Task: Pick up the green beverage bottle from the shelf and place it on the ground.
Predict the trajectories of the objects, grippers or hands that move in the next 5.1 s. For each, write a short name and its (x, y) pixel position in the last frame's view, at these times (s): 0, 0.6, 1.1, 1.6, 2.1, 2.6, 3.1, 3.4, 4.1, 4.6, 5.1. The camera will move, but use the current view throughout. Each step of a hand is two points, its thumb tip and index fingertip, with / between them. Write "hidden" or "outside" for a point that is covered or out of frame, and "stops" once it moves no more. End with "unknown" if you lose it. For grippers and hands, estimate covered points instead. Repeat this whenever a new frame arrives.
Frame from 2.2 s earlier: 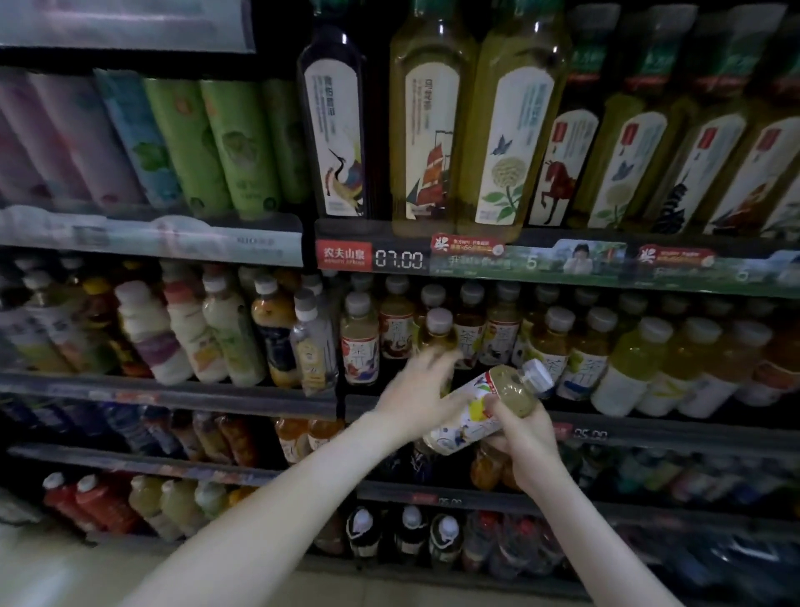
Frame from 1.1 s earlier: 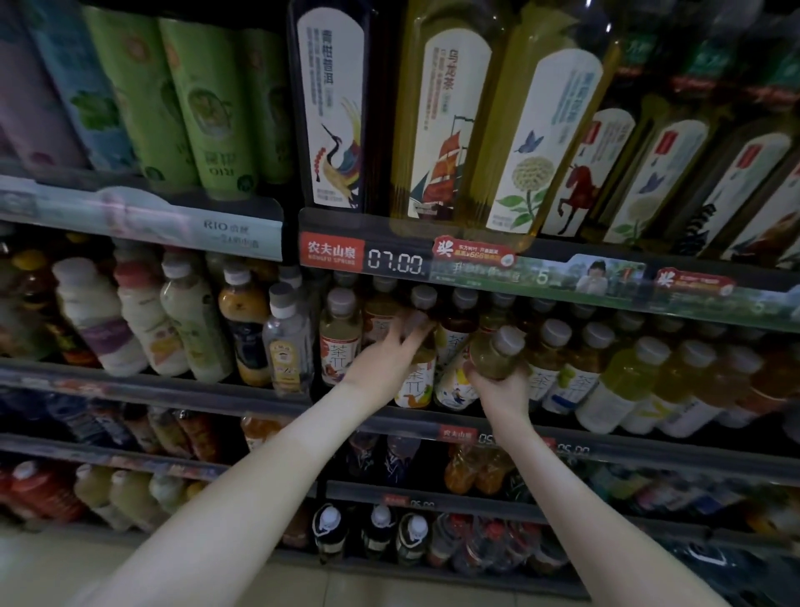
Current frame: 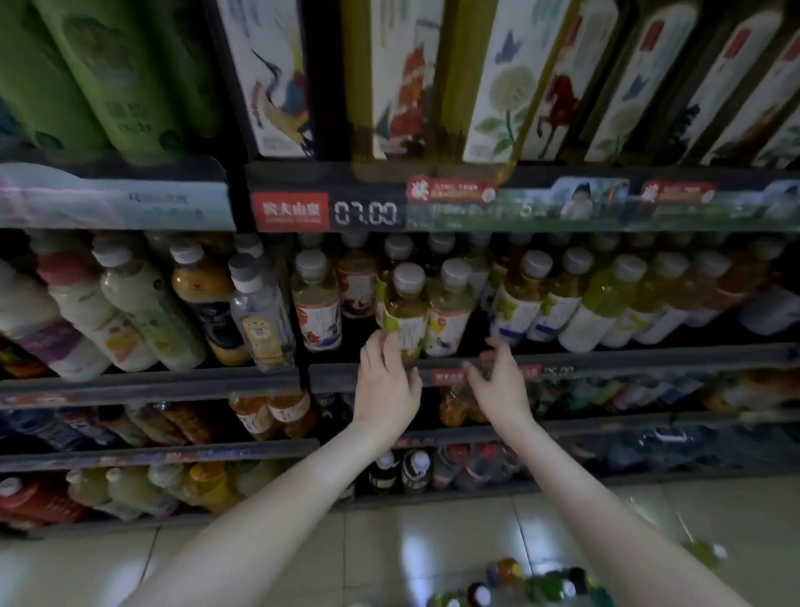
lime-green drink bottle with white cap: hidden (470, 591) (442, 602) outside (589, 576) outside outside outside outside outside outside
left hand: (414, 371)/(396, 329) (460, 581)/(451, 552) outside/(409, 591) outside/(443, 598) (609, 604)/(578, 541) outside outside outside outside outside outside
right hand: (466, 361)/(487, 337) outside/(517, 573) outside/(440, 594) (470, 606)/(469, 592) (588, 585)/(558, 548) outside outside outside outside outside outside

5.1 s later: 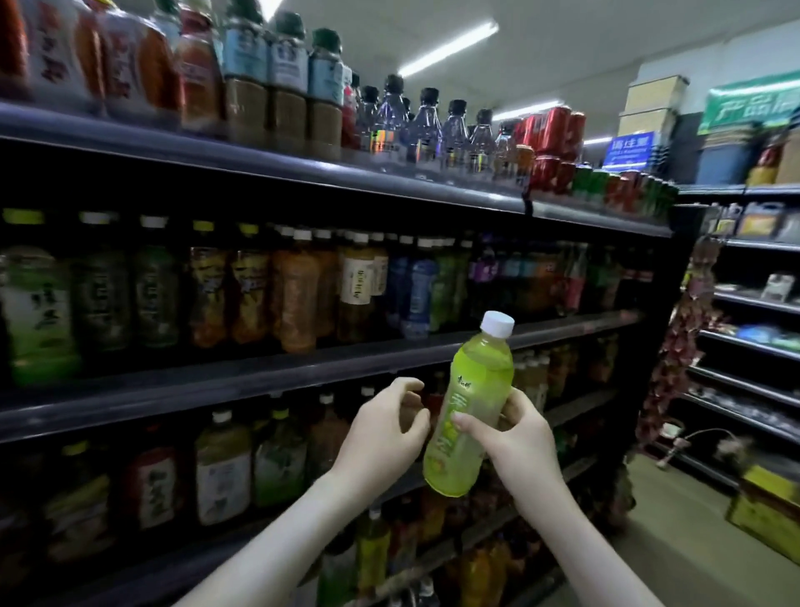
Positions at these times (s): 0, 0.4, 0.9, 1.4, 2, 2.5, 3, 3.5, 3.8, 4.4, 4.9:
lime-green drink bottle with white cap: (470, 407) (526, 369) (530, 297) (527, 277) (459, 280) (454, 279) (451, 278) (458, 278) (459, 286) stops
purple grape Fanta bottle: (484, 273) (484, 273) (484, 273) (486, 273) (487, 273) (490, 275) (508, 274) stops
left hand: (426, 408)/(426, 383) (463, 366)/(460, 346) (487, 298)/(466, 282) (487, 301)/(472, 286) (477, 288)/(450, 281) (466, 307)/(448, 274) (461, 305)/(460, 271) (472, 314)/(461, 293) (466, 359)/(455, 338) outside outside
right hand: (451, 418)/(475, 389) (509, 380)/(522, 369) (521, 305)/(531, 294) (521, 282)/(524, 275) (480, 282)/(489, 266) (482, 297)/(487, 282) (501, 295)/(511, 279) (502, 312)/(518, 288) (492, 346)/(491, 327) outside/(296, 606) outside

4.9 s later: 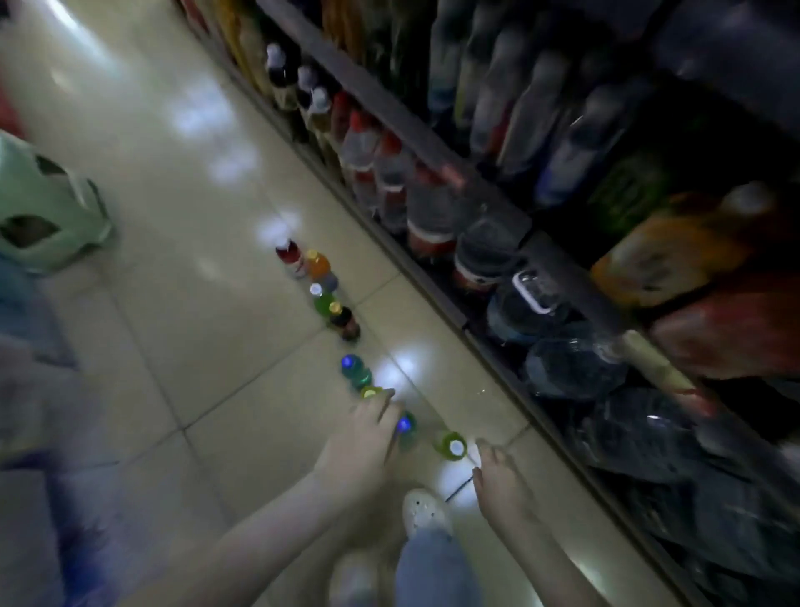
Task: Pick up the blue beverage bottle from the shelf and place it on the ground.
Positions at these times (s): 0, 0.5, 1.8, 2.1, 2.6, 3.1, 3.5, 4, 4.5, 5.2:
right hand: (473, 476)/(477, 441) (446, 480)/(445, 451) unknown

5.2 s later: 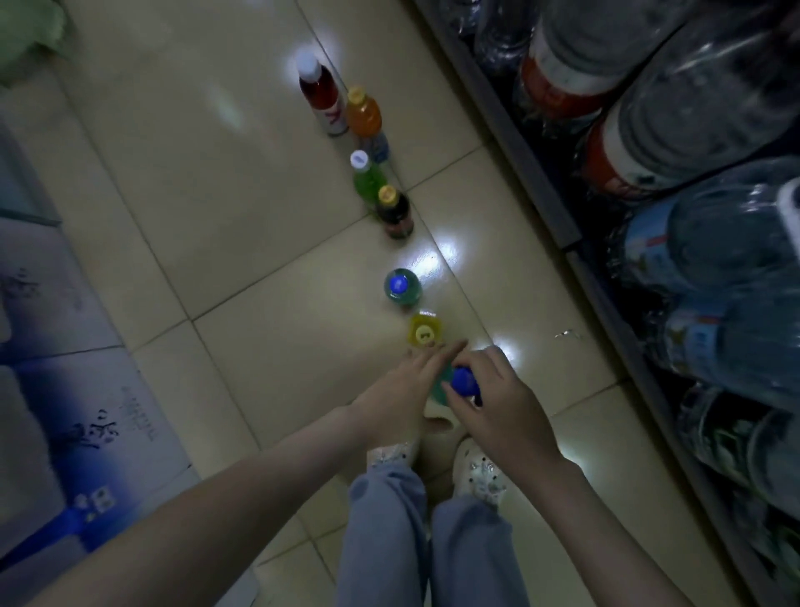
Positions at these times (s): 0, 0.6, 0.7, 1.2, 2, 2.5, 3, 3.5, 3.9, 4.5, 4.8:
teal Fanta bottle with blue cap: (452, 383) (280, 344) (261, 357) hidden hidden hidden hidden hidden hidden hidden hidden
teal Fanta bottle with blue cap: (401, 287) (386, 286) (384, 293) hidden hidden hidden hidden hidden hidden hidden hidden
left hand: (451, 418)/(460, 335) (316, 336)/(301, 317) (301, 345)/(284, 322) unknown
right hand: (445, 384)/(452, 369) (397, 293)/(393, 277) (403, 295)/(397, 283) unknown

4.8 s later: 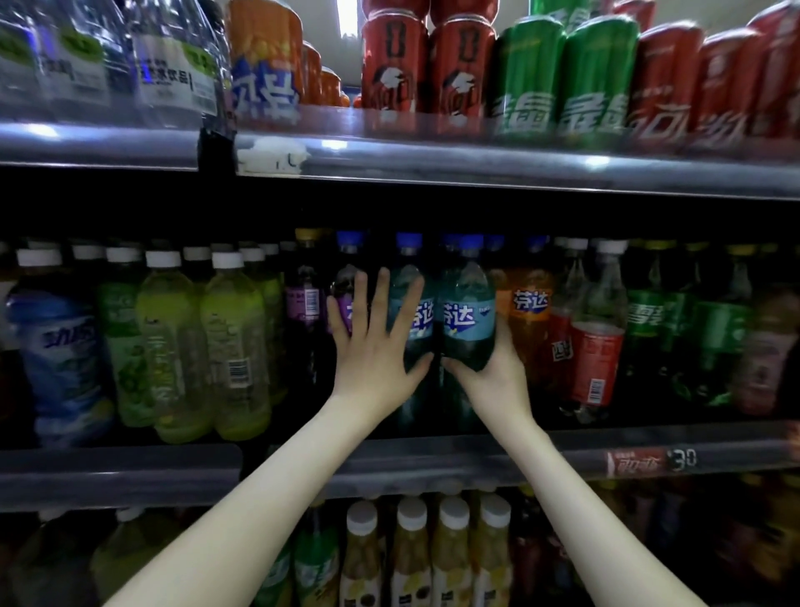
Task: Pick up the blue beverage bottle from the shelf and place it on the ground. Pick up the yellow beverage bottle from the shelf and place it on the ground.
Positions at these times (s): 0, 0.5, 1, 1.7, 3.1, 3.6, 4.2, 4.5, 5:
left hand: (431, 353)/(410, 277) (358, 393)/(358, 350) outside unknown
right hand: (442, 359)/(479, 304) (374, 438)/(402, 381) outside outside outside outside outside outside unknown

